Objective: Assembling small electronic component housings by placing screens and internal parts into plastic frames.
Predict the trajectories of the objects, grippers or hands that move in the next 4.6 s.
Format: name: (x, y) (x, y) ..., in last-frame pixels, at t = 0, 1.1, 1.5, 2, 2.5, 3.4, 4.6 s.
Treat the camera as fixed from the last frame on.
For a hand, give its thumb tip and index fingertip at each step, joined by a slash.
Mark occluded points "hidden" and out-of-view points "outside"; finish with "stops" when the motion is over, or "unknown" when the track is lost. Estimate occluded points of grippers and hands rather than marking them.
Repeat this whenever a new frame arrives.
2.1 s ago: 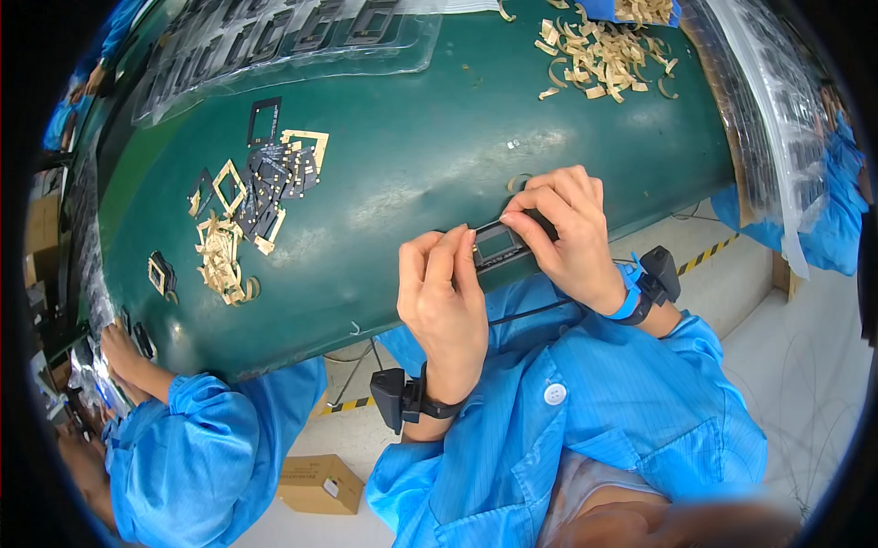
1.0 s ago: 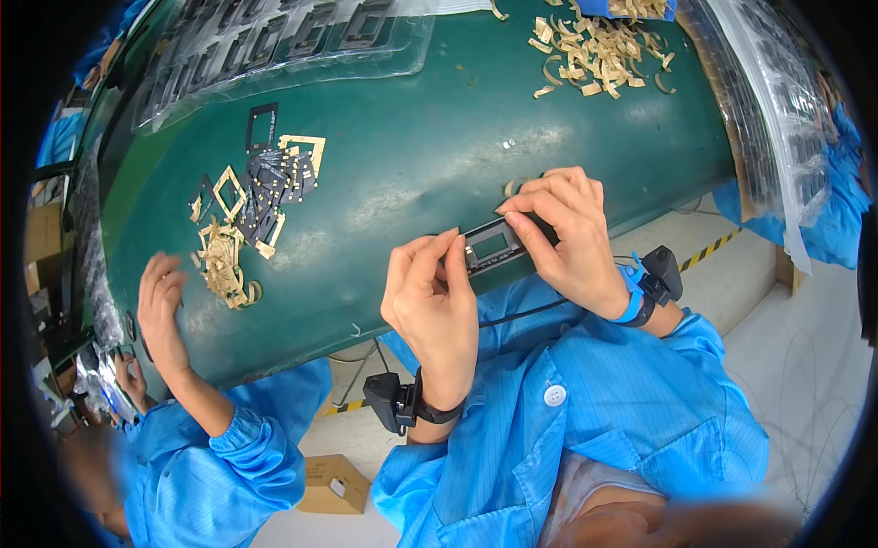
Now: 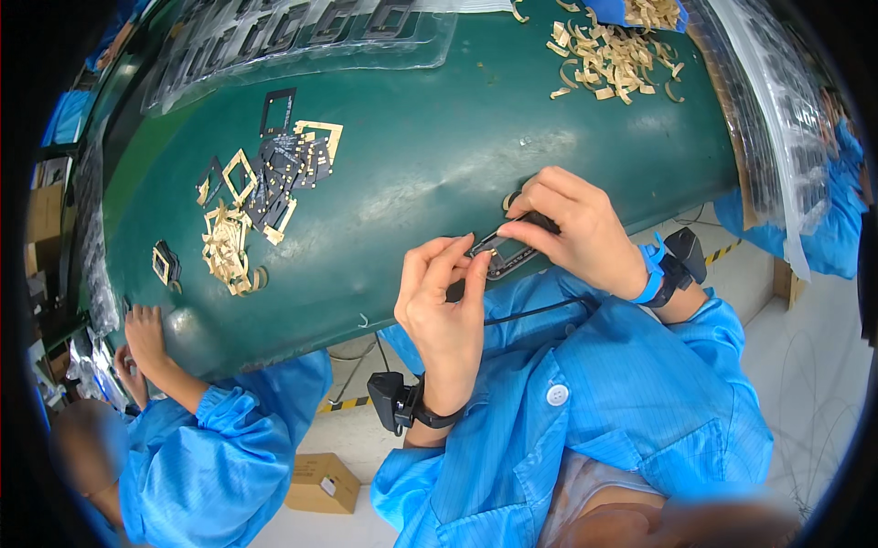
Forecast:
black plastic housing with flex insert: (502, 253) (510, 239) (509, 241) (503, 231) (504, 235) (487, 242) (488, 243)
left hand: (482, 257)/(469, 235) (507, 276)/(504, 254) (513, 265)/(496, 222) (506, 251)/(500, 207) (494, 258)/(500, 208) (508, 264)/(477, 207) (507, 263)/(476, 230)
right hand: (510, 231)/(527, 213) (545, 257)/(541, 241) (541, 257)/(536, 237) (525, 242)/(514, 206) (532, 229)/(508, 200) (515, 251)/(512, 248) (513, 242)/(513, 241)

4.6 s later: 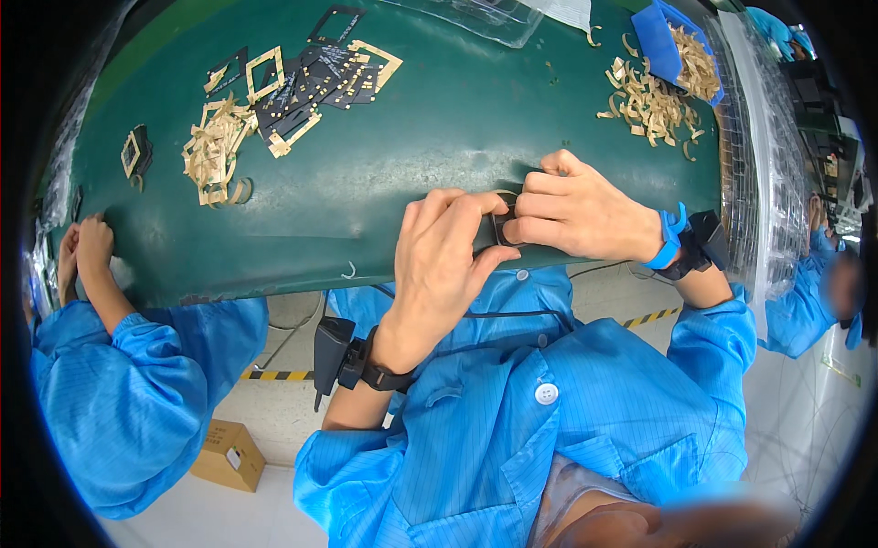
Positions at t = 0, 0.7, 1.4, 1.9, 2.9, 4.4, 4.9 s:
black plastic housing with flex insert: (499, 227) (532, 223) (519, 223) stops
curled tan backing paper strip: (506, 193) (593, 175) (635, 150) stops
left hand: (508, 253)/(497, 209) (514, 255)/(502, 226) (509, 254)/(507, 232) (508, 255)/(514, 238) (498, 254)/(514, 246) (500, 241)/(500, 235) (501, 242)/(495, 241)
right hand: (523, 234)/(526, 232) (609, 168)/(609, 163) (562, 227)/(566, 211) (546, 253)/(543, 237) (553, 253)/(544, 239) (557, 244)/(554, 229) (563, 246)/(556, 227)

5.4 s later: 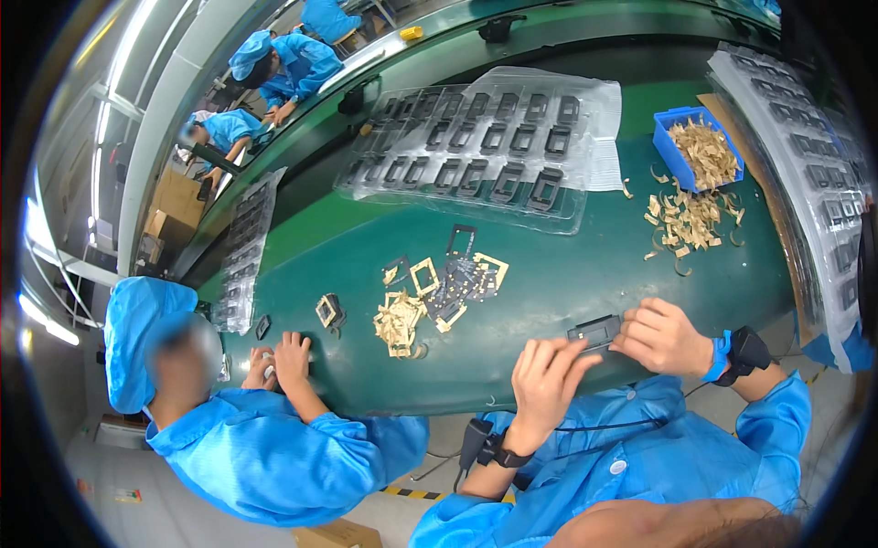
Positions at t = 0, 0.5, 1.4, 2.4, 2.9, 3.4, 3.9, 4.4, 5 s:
black plastic housing with flex insert: (595, 333) (593, 338) (591, 338) (593, 327) (586, 327) (388, 165) (401, 134) (415, 135) (415, 135)
left hand: (590, 356)/(583, 344) (577, 319)/(575, 315) (572, 334)/(575, 322) (587, 350)/(584, 318) (583, 351)/(581, 322) (395, 178)/(369, 166) (406, 151)/(388, 137) (494, 117)/(497, 107) (540, 133)/(549, 106)
right hand: (619, 349)/(626, 339) (598, 321)/(602, 313) (599, 324)/(598, 320) (609, 304)/(604, 303) (601, 305)/(598, 296) (601, 302)/(596, 291) (603, 312)/(597, 307) (601, 309)/(596, 303) (562, 147)/(561, 115)

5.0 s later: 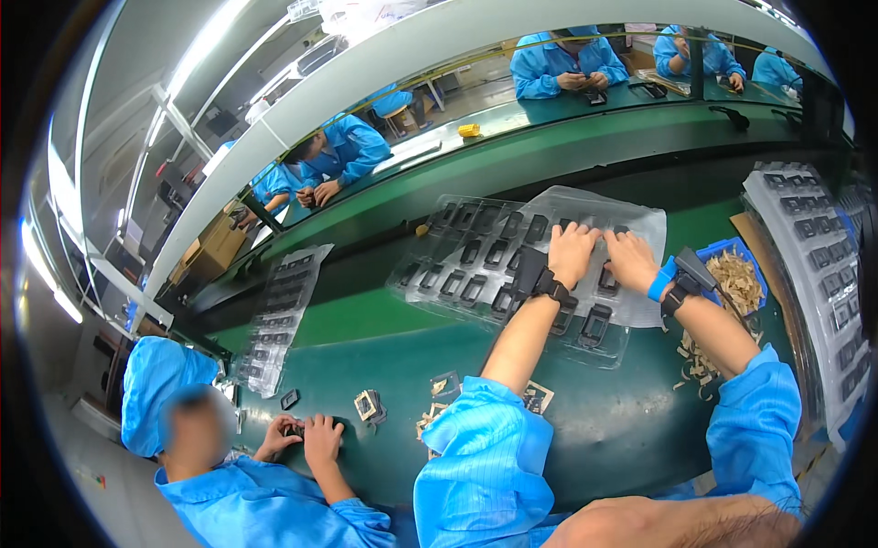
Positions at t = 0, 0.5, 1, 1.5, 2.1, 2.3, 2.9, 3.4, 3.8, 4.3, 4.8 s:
black plastic housing frame: (620, 234) (623, 253) (641, 424) (602, 414) stops
black plastic housing frame: (586, 233) (577, 298) (595, 456) (610, 471) (644, 460) (606, 440) stops
black flex circuit frame with tan backing: (513, 365) (513, 365) (513, 365) (513, 365) (513, 365) (513, 365) (513, 365) (516, 362) (550, 377) (629, 465) (630, 471)
left hand: (587, 257)/(597, 232) (588, 311)/(576, 264) (596, 478)/(583, 443) (612, 488)/(580, 452) (637, 476)/(646, 440) (630, 465)/(634, 431) (519, 434)/(516, 417) (507, 359)/(492, 359) (530, 388)/(533, 386) (604, 473)/(599, 456) (613, 487)/(619, 482)
right hand: (605, 272)/(607, 241) (618, 268)/(616, 248) (652, 430)/(651, 403) (622, 472)/(624, 467) (669, 440)/(678, 424) (728, 423)/(740, 411) (673, 394)/(678, 386) (664, 405)/(669, 398) (647, 434)/(646, 427) (640, 458)/(633, 457) (651, 475)/(643, 469)

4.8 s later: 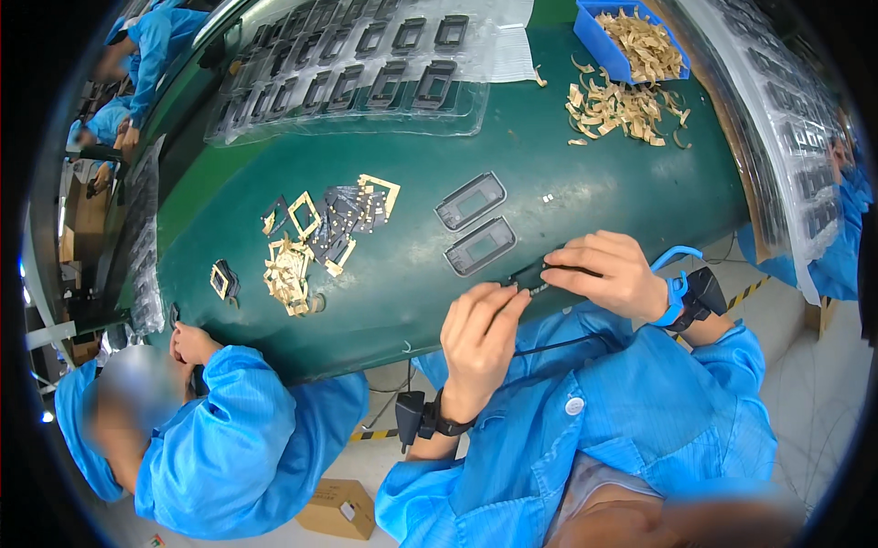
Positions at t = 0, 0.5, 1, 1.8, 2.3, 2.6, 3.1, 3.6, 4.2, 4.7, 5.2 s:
black flex circuit frame with tan backing: (532, 278) (531, 282) (525, 271) (523, 270) (522, 271) (518, 265) (523, 277) (524, 276) (531, 278) (522, 280) (528, 284)
left hand: (517, 301)/(522, 294) (524, 307)/(522, 301) (523, 297)/(512, 294) (518, 291)/(500, 287) (514, 286)/(499, 267) (510, 278)/(501, 263) (505, 279)/(507, 271) (506, 306)/(518, 273) (506, 314)/(510, 282) (491, 314)/(501, 286) (535, 317)/(528, 300)
right hand: (566, 282)/(551, 273) (562, 300)/(562, 288) (551, 278)/(560, 269) (552, 276)/(559, 250) (540, 261)/(540, 244) (542, 261)/(547, 246) (539, 263)/(545, 252) (561, 280)/(544, 266) (569, 284)/(549, 262) (543, 272)/(540, 255) (544, 273)/(546, 258)

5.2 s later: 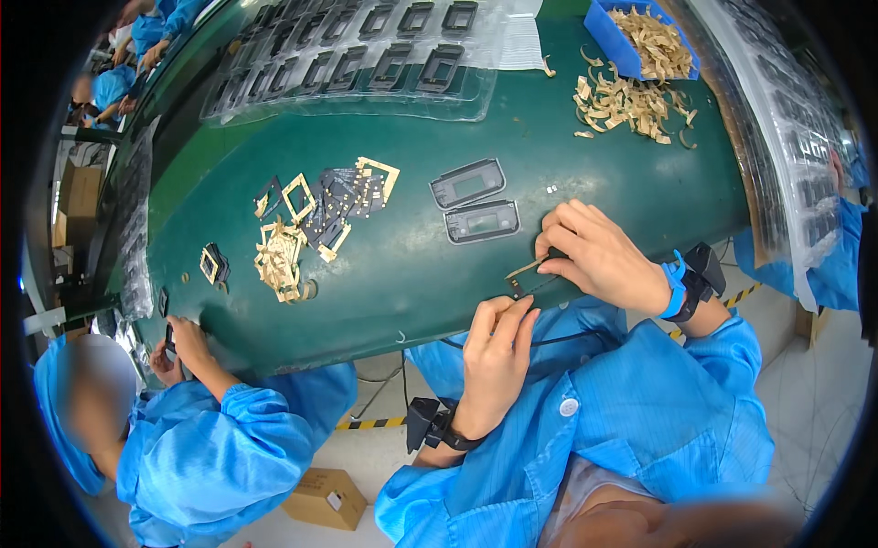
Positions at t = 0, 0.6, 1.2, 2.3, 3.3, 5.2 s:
black flex circuit frame with tan backing: (531, 278) (525, 277) (547, 284) (509, 259) (508, 319) (503, 223)
left hand: (534, 312)/(529, 295) (498, 288)/(519, 283) (528, 307)/(544, 310) (516, 283)/(524, 278) (479, 323)/(484, 325) (489, 229)/(499, 223)
right hand: (546, 267)/(549, 252) (563, 290)/(552, 281) (550, 263)/(527, 255) (544, 271)/(543, 262) (517, 314)/(507, 303) (529, 261)/(536, 241)

